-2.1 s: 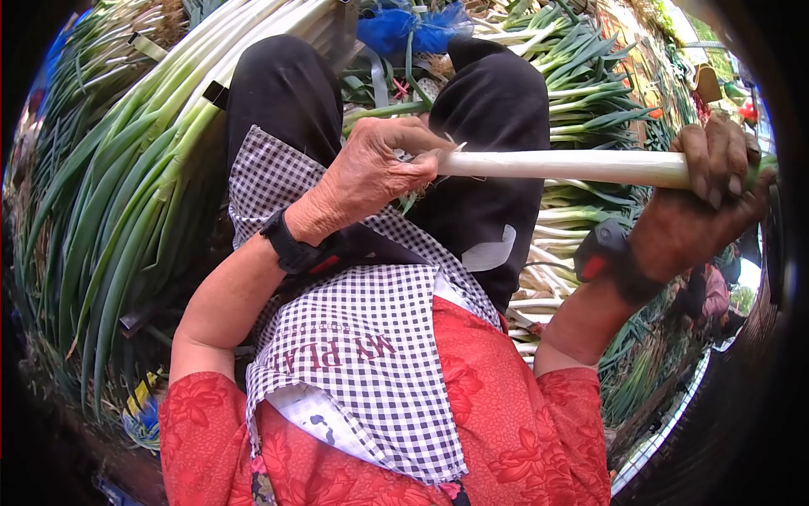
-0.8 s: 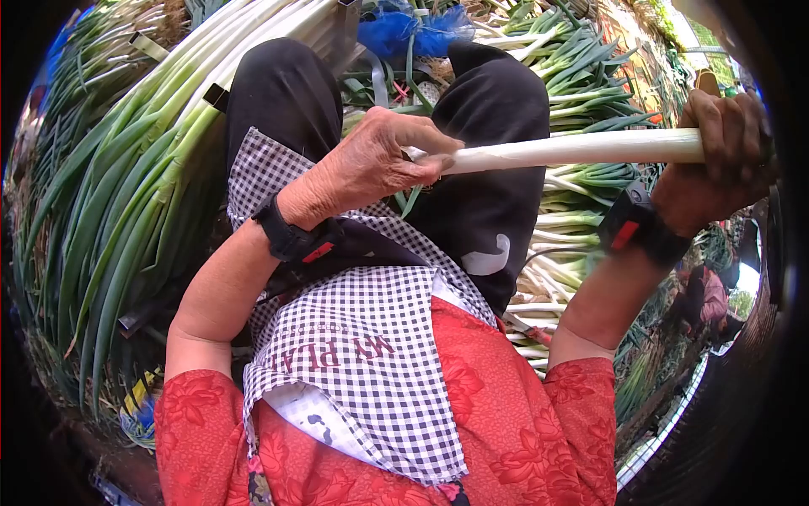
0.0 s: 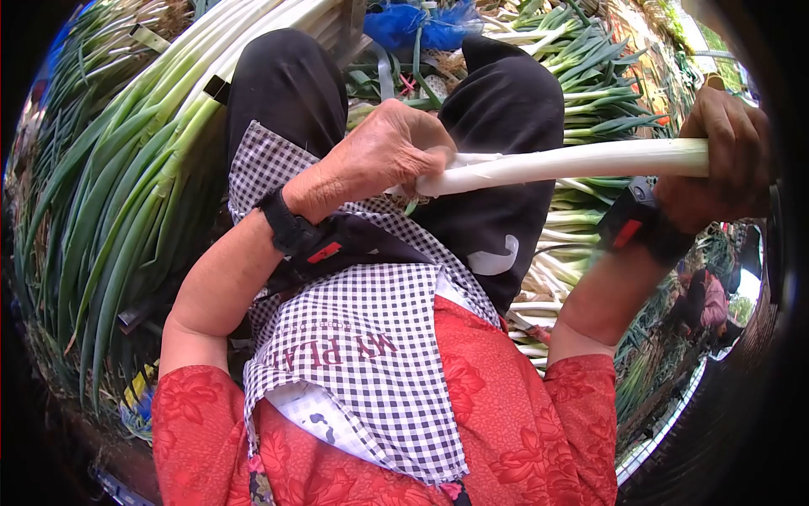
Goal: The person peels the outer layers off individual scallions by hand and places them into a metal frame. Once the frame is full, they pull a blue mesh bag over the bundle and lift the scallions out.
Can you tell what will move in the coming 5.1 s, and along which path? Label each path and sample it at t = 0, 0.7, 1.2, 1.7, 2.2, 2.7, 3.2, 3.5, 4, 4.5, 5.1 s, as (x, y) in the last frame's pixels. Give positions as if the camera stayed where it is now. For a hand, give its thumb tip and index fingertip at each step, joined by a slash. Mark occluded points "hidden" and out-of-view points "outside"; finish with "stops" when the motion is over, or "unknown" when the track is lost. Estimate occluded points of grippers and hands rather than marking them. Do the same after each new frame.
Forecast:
peeled scallion: (600, 159) (641, 77) (643, 102) (617, 104) (612, 113) (576, 44) (136, 77) (86, 165) (78, 176) (77, 184) (103, 156)
left hand: (445, 157)/(451, 161) (386, 116)/(383, 114) (484, 148)/(484, 120) (478, 136)/(475, 116) (482, 142)/(475, 132) (601, 11)/(557, 7) unknown

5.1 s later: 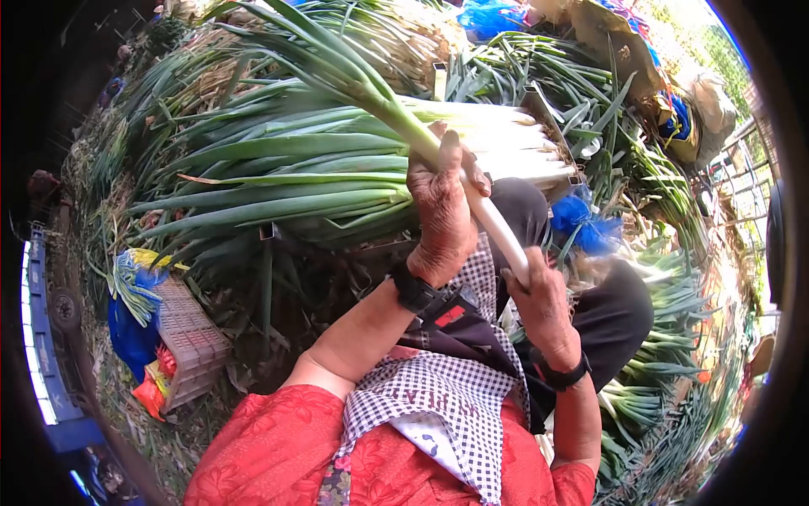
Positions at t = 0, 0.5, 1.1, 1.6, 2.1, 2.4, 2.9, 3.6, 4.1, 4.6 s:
peeled scallion: (430, 149) (452, 139) (423, 126) (417, 179) (440, 162) (399, 85) (405, 103) (420, 114) (426, 113) (420, 102)
left hand: (451, 135)/(453, 127) (475, 122)/(477, 120) (335, 66)/(339, 49) (393, 145)/(402, 147) (416, 162)/(436, 135) (380, 79)/(389, 59) (390, 96)/(389, 85) (400, 101)/(410, 89) (412, 105)/(417, 101) (389, 93)/(408, 88)
right hand: (507, 275)/(521, 263) (569, 250)/(576, 208) (558, 143)/(553, 125) (541, 165)/(536, 155) (559, 155)/(552, 143) (523, 98)/(514, 87) (511, 100)/(501, 95) (517, 112)/(510, 106) (519, 111)/(514, 107) (610, 225)/(608, 221)

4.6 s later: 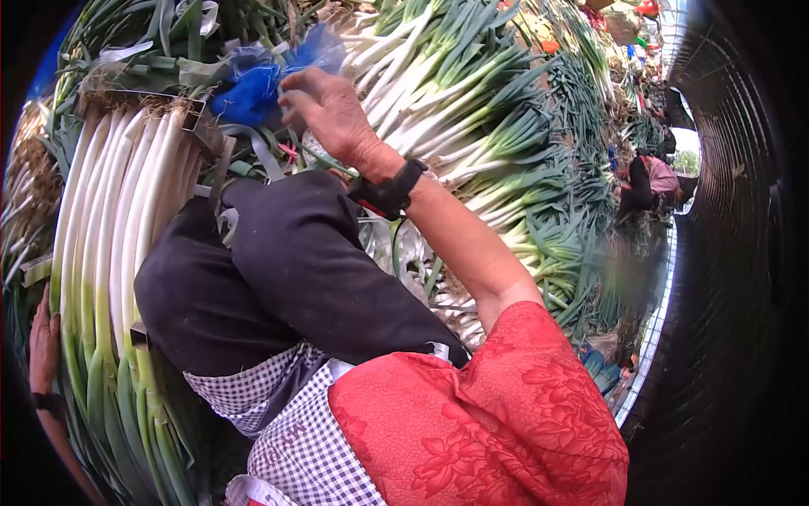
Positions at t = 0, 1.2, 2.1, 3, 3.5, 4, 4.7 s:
left hand: (50, 320)/(45, 287) (206, 204)/(197, 179) (225, 201)/(213, 179) (237, 207)/(230, 181) (226, 218)/(215, 190) (240, 219)/(230, 188) (270, 233)/(267, 200)
right hand: (291, 93)/(285, 88) (460, 204)/(469, 210) (491, 205)/(497, 203) (496, 210)/(492, 210) (469, 191)/(470, 197) (465, 192)/(463, 193) (461, 205)/(461, 191)

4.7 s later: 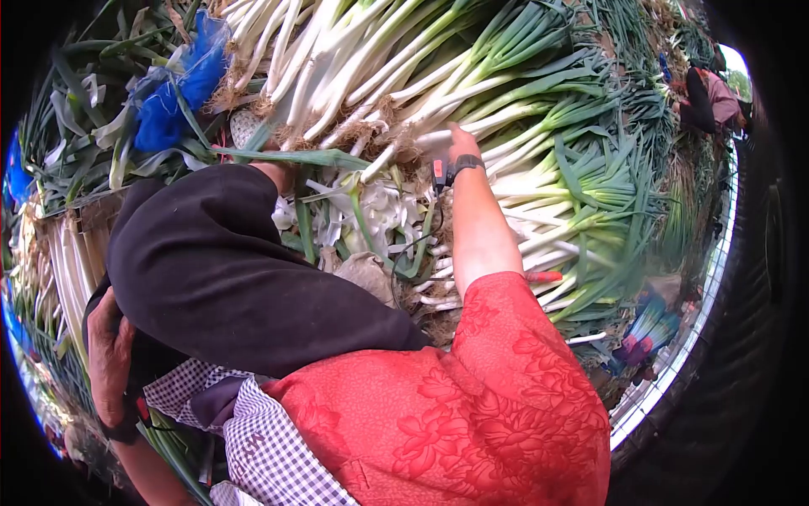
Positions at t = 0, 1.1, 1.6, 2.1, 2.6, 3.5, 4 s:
pair of scallions: (480, 129) (436, 183) (144, 436) (74, 304) (127, 270) (142, 362) (142, 359)
left hand: (128, 313)/(124, 281) (258, 385)/(243, 338) unknown
right hand: (450, 143)/(449, 123) (399, 217)/(350, 179) unknown

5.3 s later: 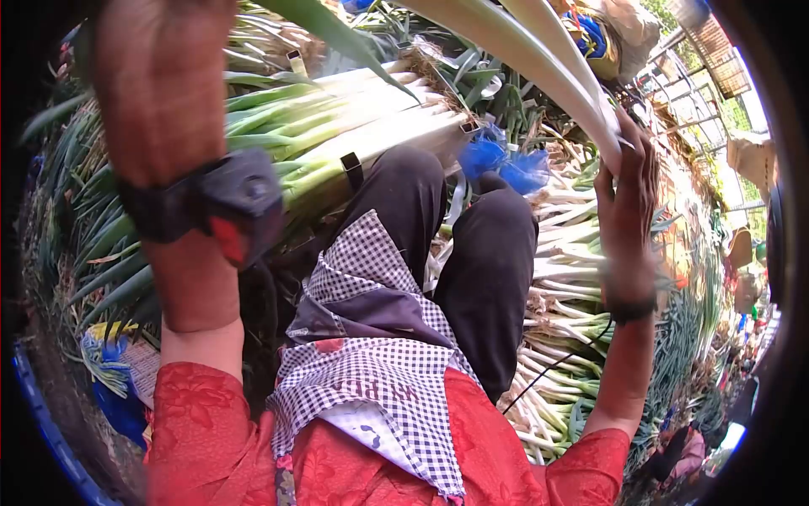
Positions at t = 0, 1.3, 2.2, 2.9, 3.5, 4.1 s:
pair of scallions: (525, 38) (305, 130) stops
scallion with long green leaves: hidden (259, 80) (231, 87) (278, 230) (265, 260) (354, 274)
right hand: (607, 167)/(619, 118) (406, 85)/(395, 75) (332, 82)/(330, 63) (399, 213)/(386, 195) (418, 273)/(417, 251) (476, 297)/(481, 278)

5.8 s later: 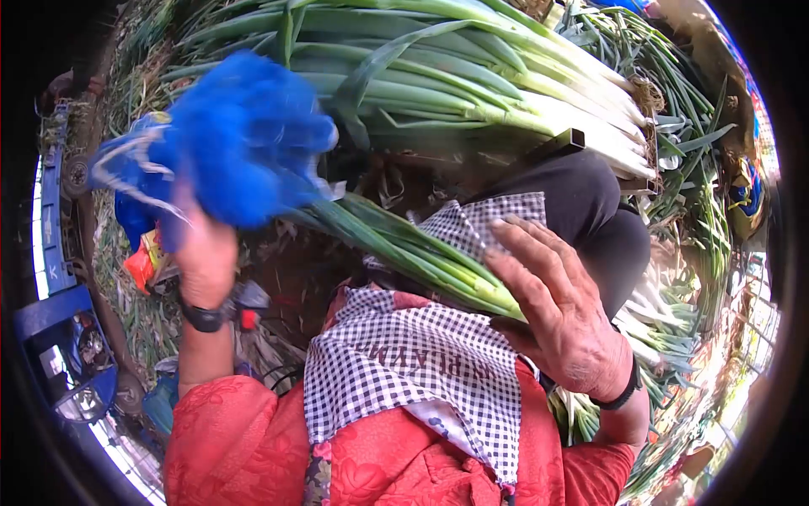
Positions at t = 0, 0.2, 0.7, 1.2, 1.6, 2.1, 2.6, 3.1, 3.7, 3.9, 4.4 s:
scallion with long green leaves: (512, 306) (499, 293) (513, 290) (525, 297) (550, 281) (547, 285) (584, 291) (568, 300) (587, 321) (577, 336) (611, 286)
blue mesh bag: (234, 142) (109, 187) (554, 218) (290, 202) (285, 129) (460, 176) (169, 142) (415, 154) (436, 199) (351, 213) (286, 211)
left hand: (185, 186)/(194, 152) (114, 190)/(100, 177) (450, 276)/(485, 254) (269, 220)/(269, 195) (295, 209)/(288, 162) (428, 214)/(451, 197) (169, 150)/(158, 141) (412, 241)/(437, 196) (453, 229)/(469, 212) (366, 229)/(375, 215) (274, 229)/(280, 221)
right hand: (497, 326)/(481, 270) (511, 315)/(507, 270) (511, 315)/(522, 286) (539, 326)/(541, 312) (576, 289)/(569, 297) (558, 326)/(564, 322) (595, 325)/(602, 320) (585, 315)/(575, 321) (587, 351)/(606, 338) (586, 365)/(605, 348) (608, 319)/(624, 305)

